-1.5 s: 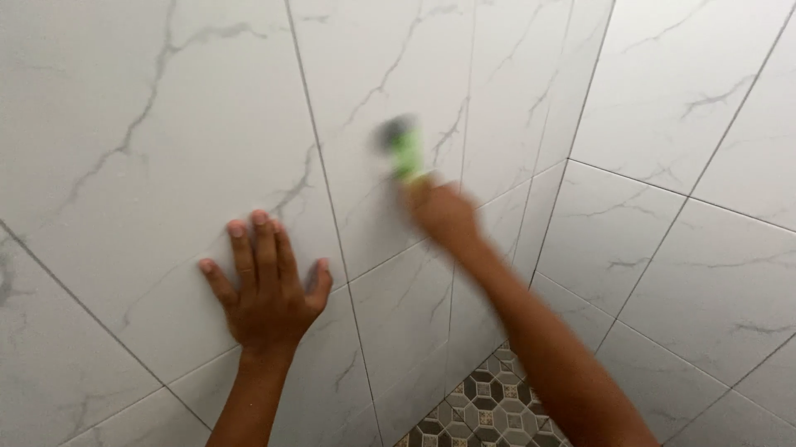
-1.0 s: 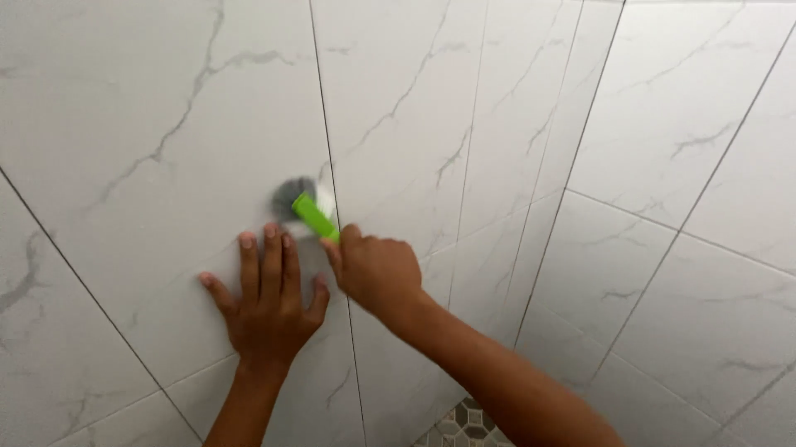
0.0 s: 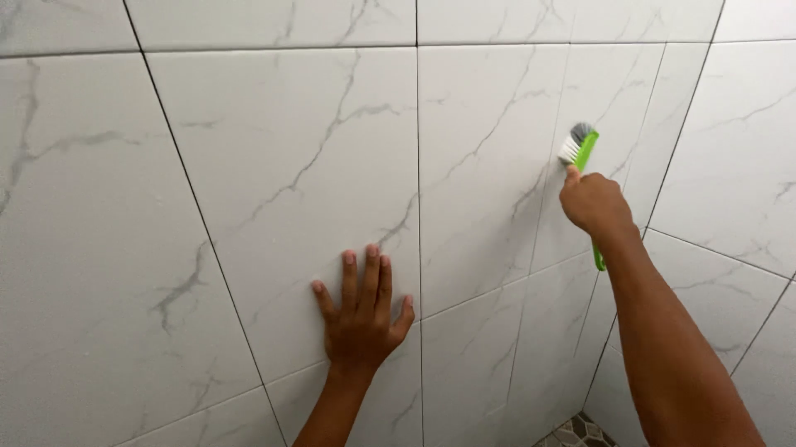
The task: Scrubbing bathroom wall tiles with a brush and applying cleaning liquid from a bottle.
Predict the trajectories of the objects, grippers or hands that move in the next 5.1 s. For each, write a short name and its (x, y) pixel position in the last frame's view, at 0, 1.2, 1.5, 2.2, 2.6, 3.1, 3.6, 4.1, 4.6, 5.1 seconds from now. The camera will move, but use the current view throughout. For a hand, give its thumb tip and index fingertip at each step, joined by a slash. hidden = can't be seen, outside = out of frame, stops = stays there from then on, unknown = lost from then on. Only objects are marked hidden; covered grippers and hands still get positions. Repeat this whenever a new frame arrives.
green scrub brush: (582, 161) (491, 83) (515, 73) (444, 68) (572, 48) (448, 105) (415, 174) (604, 62) (463, 41) (407, 255)
left hand: (407, 292)/(384, 256) (402, 297)/(396, 257) (404, 295)/(399, 255) (406, 293)/(399, 255) (410, 296)/(403, 254) (407, 293)/(409, 258) (407, 293)/(409, 258) (418, 300)/(410, 256) (409, 300)/(409, 261) (399, 321)/(397, 282)
right hand: (573, 166)/(578, 196) (489, 114)/(489, 127) (505, 97)/(506, 118) (437, 92)/(454, 123) (561, 76)/(554, 61) (452, 132)/(463, 147) (422, 196)/(441, 203) (589, 62)/(602, 99) (448, 54)/(464, 98) (407, 278)/(432, 287)

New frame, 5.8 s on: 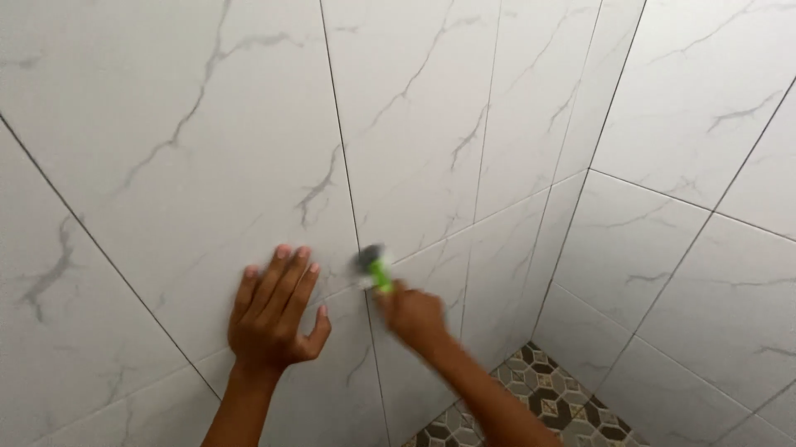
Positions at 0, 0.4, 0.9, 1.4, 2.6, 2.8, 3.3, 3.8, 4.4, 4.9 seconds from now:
green scrub brush: (381, 278) (427, 247) (493, 228) (441, 245) (384, 187) (488, 19) (382, 273) (379, 84) outside (439, 250)
left hand: (319, 303)/(316, 265) (320, 298)/(316, 260) (313, 288)/(315, 252) (342, 317)/(311, 256) (340, 298)/(311, 251) (340, 296)/(312, 250) (329, 297)/(304, 257) (323, 295)/(301, 256) (326, 287)/(307, 251) (326, 283)/(311, 253)
right hand: (377, 294)/(396, 297) (425, 259)/(426, 276) (483, 233)/(484, 262) (441, 256)/(445, 275) (380, 203)/(412, 212) (474, 25)/(487, 77) (376, 291)/(398, 304) (368, 107)/(397, 128) outside/(419, 39) (430, 262)/(440, 283)

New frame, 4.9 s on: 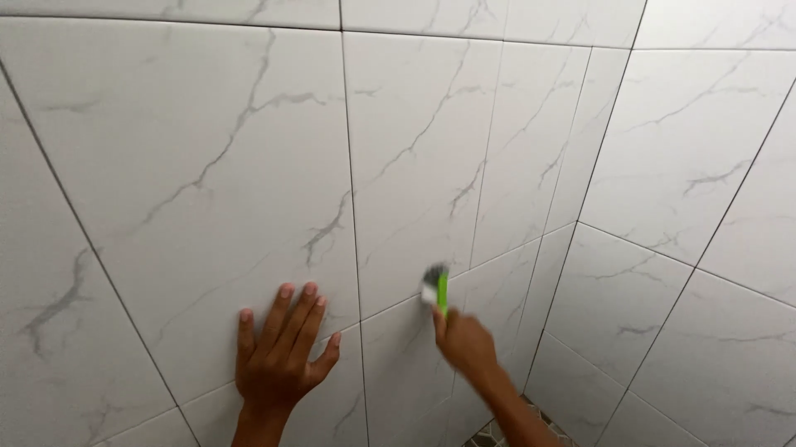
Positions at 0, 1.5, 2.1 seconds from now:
green scrub brush: (442, 299) (471, 333) outside
left hand: (334, 329)/(321, 299) (340, 332)/(328, 295) outside
right hand: (433, 311)/(442, 332) (462, 340)/(473, 369) outside

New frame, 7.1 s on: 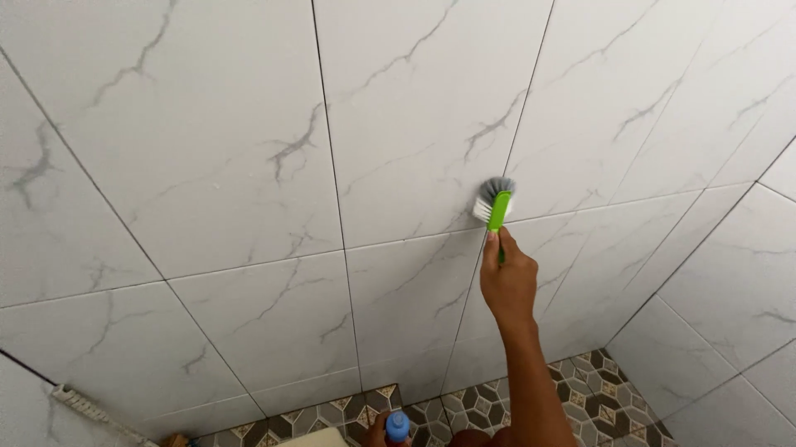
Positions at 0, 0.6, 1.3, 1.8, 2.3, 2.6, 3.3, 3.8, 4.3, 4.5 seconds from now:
green scrub brush: (496, 220) (429, 226) (467, 167) (326, 159) (376, 102) (485, 38) outside outside (291, 67) (329, 53)
right hand: (493, 238)/(489, 234) (429, 254)/(437, 248) (464, 198)/(468, 206) (344, 185)/(363, 177) (395, 152)/(404, 133) (486, 93)/(488, 79) outside (326, 39)/(328, 20) (333, 99)/(351, 99) (366, 98)/(384, 93)

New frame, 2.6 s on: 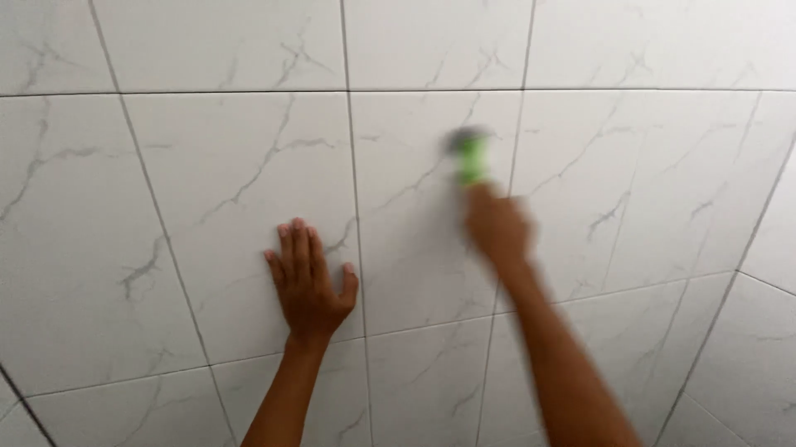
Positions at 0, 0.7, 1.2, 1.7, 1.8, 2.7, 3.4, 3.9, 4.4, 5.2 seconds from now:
green scrub brush: (471, 170) (527, 103) (335, 144) (340, 196) (365, 186) (496, 168) (478, 232) (467, 271) (386, 328) (487, 315)
left hand: (346, 262)/(312, 227) (357, 261)/(316, 227) (354, 263)/(318, 230) (341, 263)/(317, 232) (336, 265)/(317, 235) (326, 268)/(314, 238) (333, 270)/(320, 245) (330, 272)/(316, 243) (337, 272)/(317, 243) (322, 276)/(317, 252)
right hand: (477, 205)/(477, 196) (524, 133)/(522, 140) (364, 178)/(365, 167) (368, 215)/(380, 214) (391, 213)/(402, 209) (479, 179)/(498, 196) unknown

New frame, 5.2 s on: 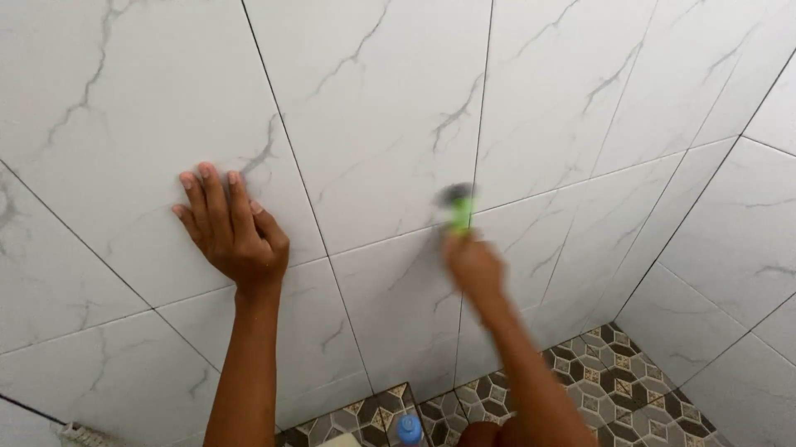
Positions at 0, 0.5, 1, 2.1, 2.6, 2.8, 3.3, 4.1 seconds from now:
green scrub brush: (461, 221) (369, 254) (329, 273) (448, 135) (545, 50) (392, 48) outside outside
left hand: (251, 200)/(234, 170) (245, 202)/(234, 179) (249, 204)/(234, 182) (238, 213)/(233, 194) (257, 231)/(224, 207) (276, 230)/(227, 202) (428, 191)/(389, 159) (459, 179)/(438, 148)
right hand: (454, 246)/(461, 242) (371, 277)/(390, 277) (341, 287)/(361, 282) (437, 173)/(453, 165) (499, 70)/(518, 89) (378, 98)/(398, 111) outside outside

